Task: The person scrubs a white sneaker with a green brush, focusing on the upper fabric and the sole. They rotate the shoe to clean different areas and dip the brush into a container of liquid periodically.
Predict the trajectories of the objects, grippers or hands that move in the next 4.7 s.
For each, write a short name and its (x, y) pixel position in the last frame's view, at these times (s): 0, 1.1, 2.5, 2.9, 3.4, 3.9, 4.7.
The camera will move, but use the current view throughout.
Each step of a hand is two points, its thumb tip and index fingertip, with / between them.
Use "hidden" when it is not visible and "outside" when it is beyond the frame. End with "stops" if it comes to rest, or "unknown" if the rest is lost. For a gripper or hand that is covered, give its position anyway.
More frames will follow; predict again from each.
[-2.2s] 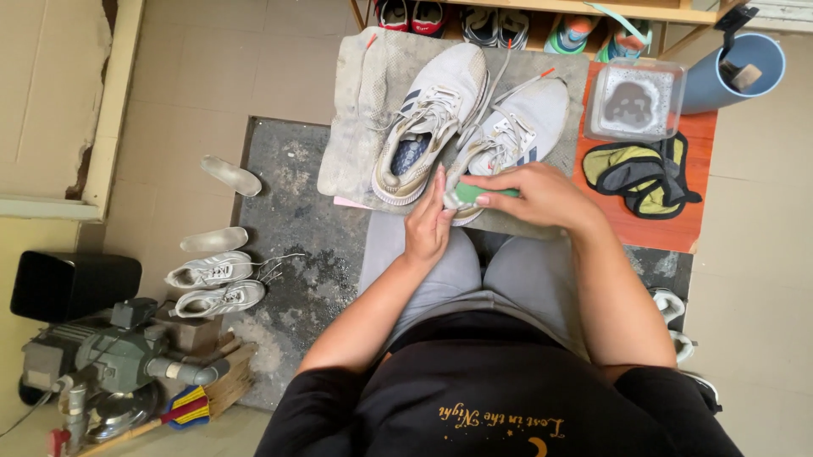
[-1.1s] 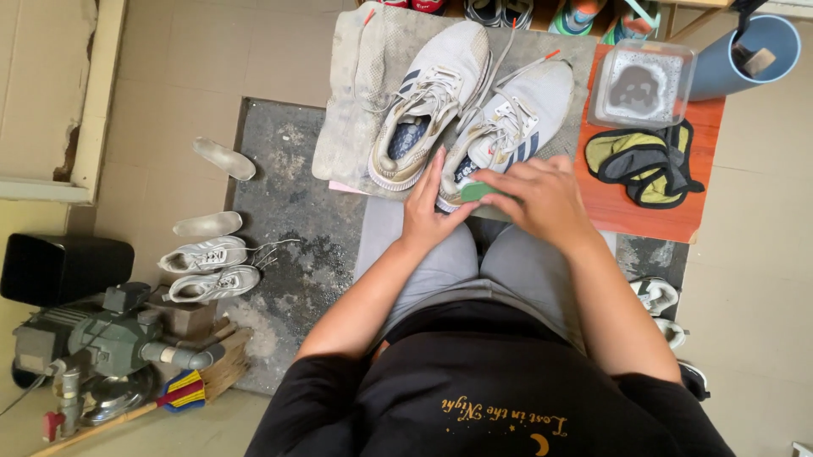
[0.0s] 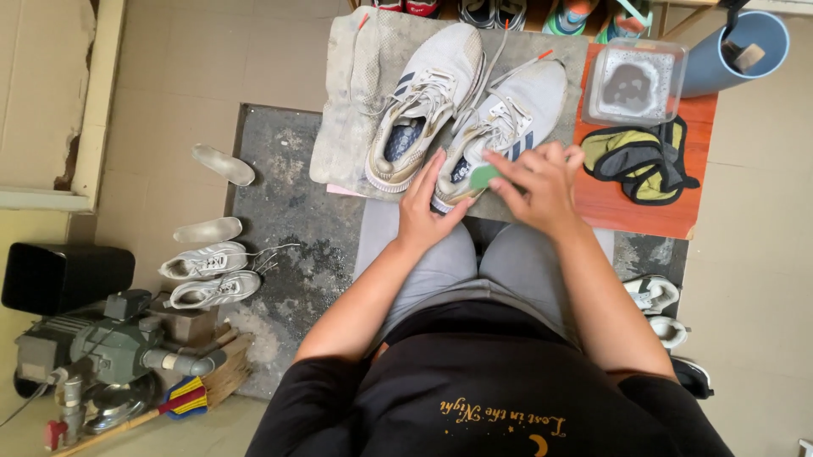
green scrub brush: (489, 175) (496, 170) (520, 159) (497, 178) (523, 165) (534, 146) (526, 151)
left hand: (471, 198)/(444, 154) (448, 165)/(447, 168) (453, 169)/(452, 167) stops
right hand: (491, 182)/(486, 156) (494, 180)/(499, 155) (516, 173)/(531, 139) (498, 195)/(505, 158) (524, 180)/(532, 147) (531, 160)/(547, 132) (524, 164)/(535, 143)

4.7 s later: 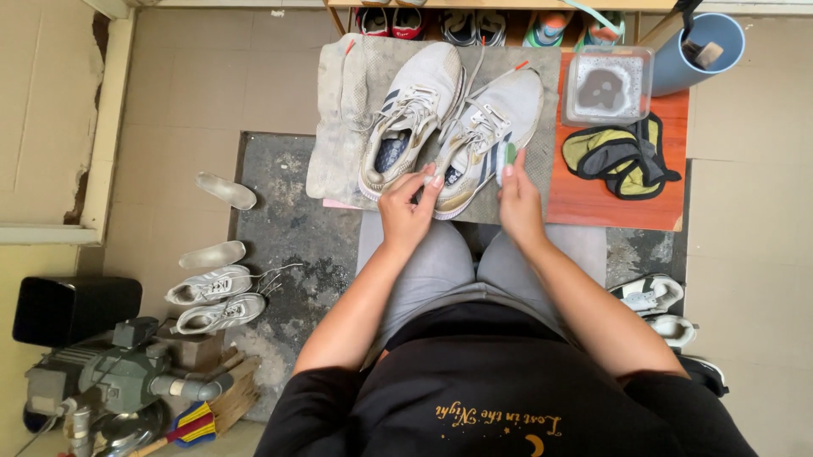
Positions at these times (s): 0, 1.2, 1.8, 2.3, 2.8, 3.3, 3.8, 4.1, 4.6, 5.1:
white sneaker with navy stripes: (490, 140) (491, 140) (491, 138) (490, 140) (489, 142) (526, 167) (535, 177) (506, 170) (512, 190) (521, 186)
green scrub brush: (511, 159) (490, 184) (496, 178) (509, 163) (526, 198) (596, 177) (614, 193) (678, 114) (597, 76) (635, 73)
left hand: (439, 179)/(439, 174) (440, 180)/(438, 172) (440, 180)/(437, 171) (441, 183)/(438, 173) (461, 196)/(456, 193) (503, 118)/(503, 122) (547, 248)/(521, 104) (491, 228)/(505, 115) (500, 246)/(540, 134) (509, 245)/(547, 134)
right hand: (510, 171)/(519, 151) (491, 189)/(520, 172) (497, 175)/(533, 161) (512, 156)/(546, 150) (533, 180)/(531, 164) (516, 211)/(649, 133) (546, 241)/(643, 132) (653, 130)/(679, 117) (599, 87)/(606, 77) (644, 77)/(629, 74)

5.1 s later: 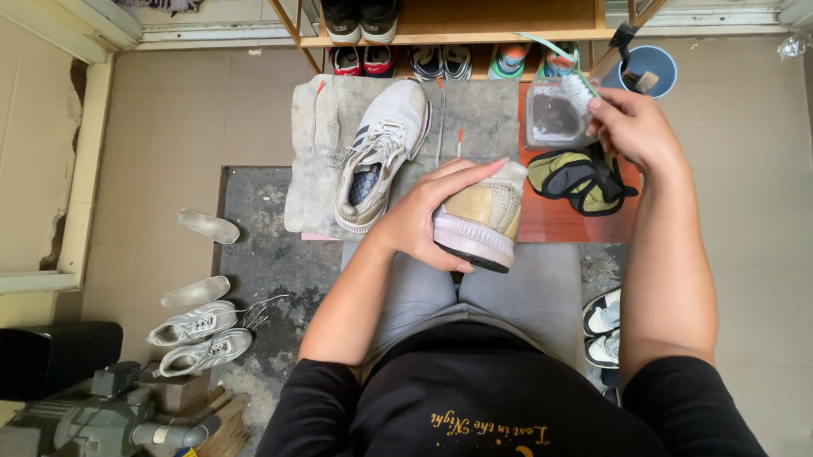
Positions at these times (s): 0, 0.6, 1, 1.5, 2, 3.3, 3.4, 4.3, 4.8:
white sneaker with navy stripes: (480, 213) (481, 188) (479, 198) (478, 203) (473, 205) (494, 197) (490, 186) (511, 172) (511, 169)
green scrub brush: (584, 98) (561, 136) (536, 167) (535, 173) (531, 184) (531, 190) (552, 176) (629, 140) (629, 145)
left hand: (473, 271)/(500, 164) (482, 234)/(492, 134) (480, 248)/(498, 146) (474, 255)/(502, 155) (466, 256)/(496, 158) (505, 251)/(508, 148) (509, 239)/(487, 134) (556, 203)/(489, 119) (547, 204)/(487, 118)
right hand: (593, 102)/(579, 99) (515, 164)/(513, 128) (512, 197)/(493, 164) (514, 206)/(495, 177) (511, 217)/(495, 188) (496, 211)/(484, 173) (521, 191)/(513, 153) (559, 138)/(565, 120) (553, 142)/(557, 124)

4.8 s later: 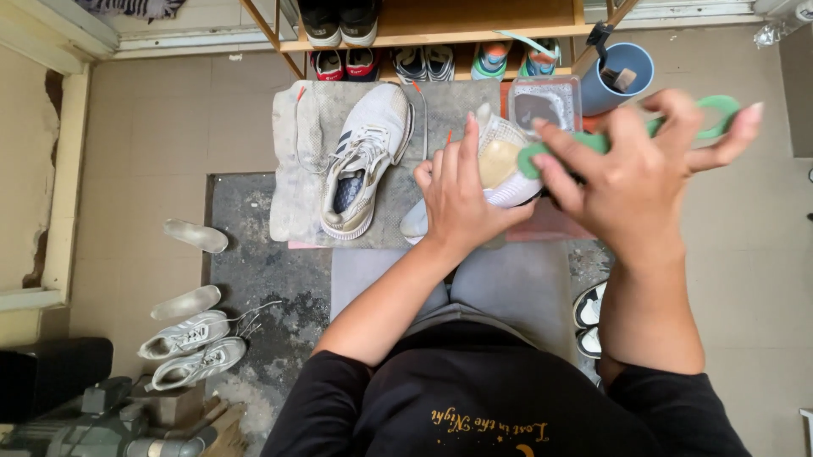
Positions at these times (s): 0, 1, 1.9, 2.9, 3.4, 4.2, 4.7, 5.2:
white sneaker with navy stripes: (495, 169) (497, 166) (497, 161) (494, 156) (492, 163) (489, 176) (460, 154) (428, 152)
green scrub brush: (610, 142) (595, 159) (611, 147) (600, 142) (587, 150) (546, 160) (503, 198) (503, 172)
left hand: (533, 203)/(468, 119) (534, 206)/(468, 118) (500, 202)/(503, 120) (490, 199)/(490, 115) (489, 210)/(488, 125) (480, 223)/(487, 146) (444, 179)/(439, 111) (460, 202)/(370, 148)
right hand: (535, 142)/(538, 123) (517, 179)/(524, 152) (528, 171)/(580, 135) (528, 160)/(570, 131) (530, 163)/(555, 147) (528, 143)/(535, 137) (505, 167)/(482, 172) (546, 157)/(476, 153)

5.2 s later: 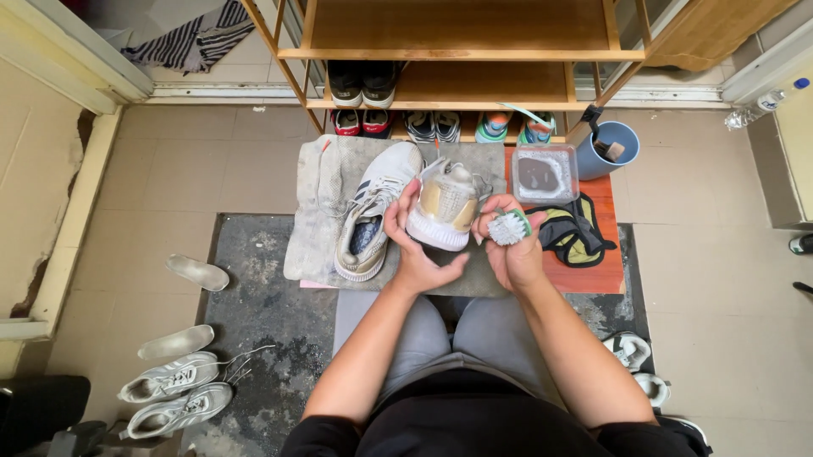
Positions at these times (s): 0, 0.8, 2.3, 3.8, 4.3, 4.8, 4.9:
white sneaker with navy stripes: (445, 206) (464, 214) (452, 213) (480, 154) (511, 119) (500, 101) (507, 110)
green scrub brush: (511, 227) (555, 177) (512, 179) (514, 143) (544, 87) (538, 92) (553, 70)
left hand: (471, 252)/(394, 200) (488, 251)/(452, 208) (430, 249)/(444, 168) (490, 181)/(496, 110) (513, 164)/(514, 75) (516, 146)/(521, 70) (521, 142)/(525, 64)
right hand: (549, 216)/(486, 209) (513, 176)/(555, 162) (485, 195)/(503, 171) (466, 165)/(502, 134) (496, 103)/(537, 74) (478, 121)/(518, 91) (496, 89)/(537, 64)

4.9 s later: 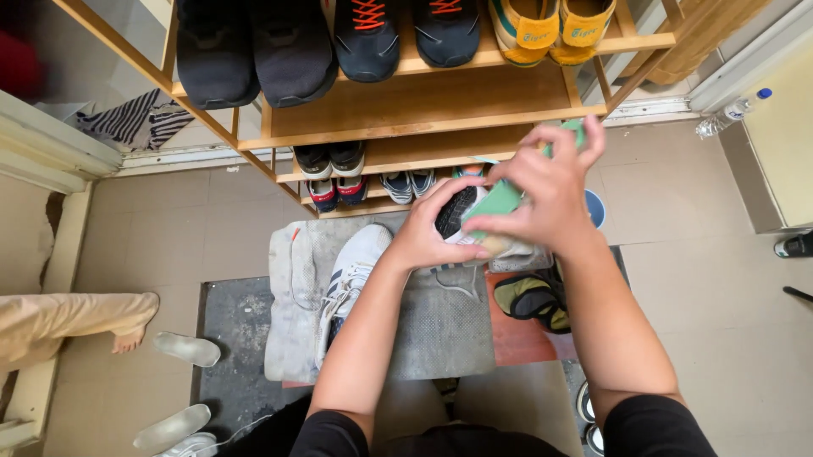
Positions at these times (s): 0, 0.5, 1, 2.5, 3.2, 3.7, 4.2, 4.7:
white sneaker with navy stripes: (470, 226) (456, 210) (467, 208) (456, 213) (454, 230) (457, 257) (448, 268) (451, 310)
green scrub brush: (511, 190) (492, 196) (532, 159) (492, 206) (502, 209) (501, 217) (509, 241) (494, 243)
left hand: (489, 257)/(482, 179) (486, 239)/(474, 162) (479, 254)/(466, 157) (483, 257)/(471, 169) (475, 261)/(464, 181) (465, 287)/(459, 203) (477, 280)/(431, 205) (475, 324)/(438, 255)
right hand: (456, 214)/(494, 182) (436, 233)/(482, 196) (474, 169)/(537, 156) (445, 240)/(497, 202) (454, 231)/(500, 198) (460, 227)/(508, 207) (494, 246)/(510, 208) (486, 235)/(489, 230)

